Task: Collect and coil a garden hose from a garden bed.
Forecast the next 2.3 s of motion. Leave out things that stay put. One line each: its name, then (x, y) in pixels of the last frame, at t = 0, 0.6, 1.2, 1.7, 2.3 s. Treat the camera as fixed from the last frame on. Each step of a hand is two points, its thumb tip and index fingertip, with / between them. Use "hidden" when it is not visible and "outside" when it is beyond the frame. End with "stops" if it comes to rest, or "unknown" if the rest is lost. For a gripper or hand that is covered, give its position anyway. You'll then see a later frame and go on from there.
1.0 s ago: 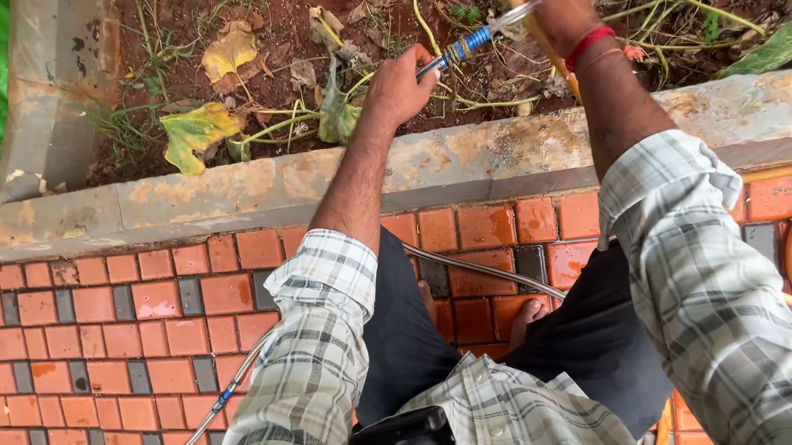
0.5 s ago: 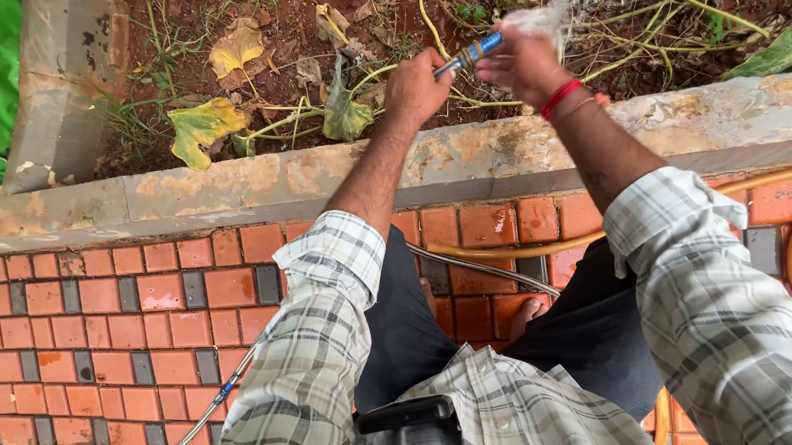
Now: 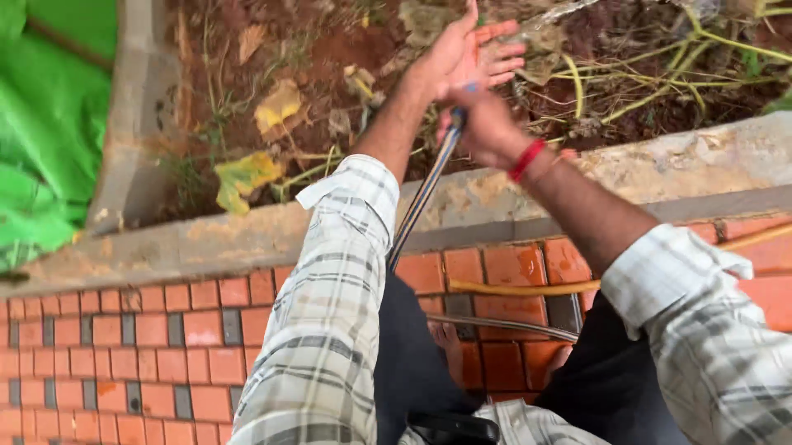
metal hose with blue nozzle: (457, 119) (460, 111) (458, 109) (507, 316) (472, 77)
yellow garden hose: (551, 289) (551, 289) (551, 289) (551, 289) (600, 244)
left hand: (467, 2)/(508, 27) (491, 30)/(498, 25) (453, 85)/(456, 94) (469, 157)/(466, 156) (459, 86)/(459, 76)
right hand: (450, 86)/(444, 90) (460, 75)/(449, 90) (473, 70)/(453, 91) (505, 237)/(521, 240) (493, 264)/(482, 239)

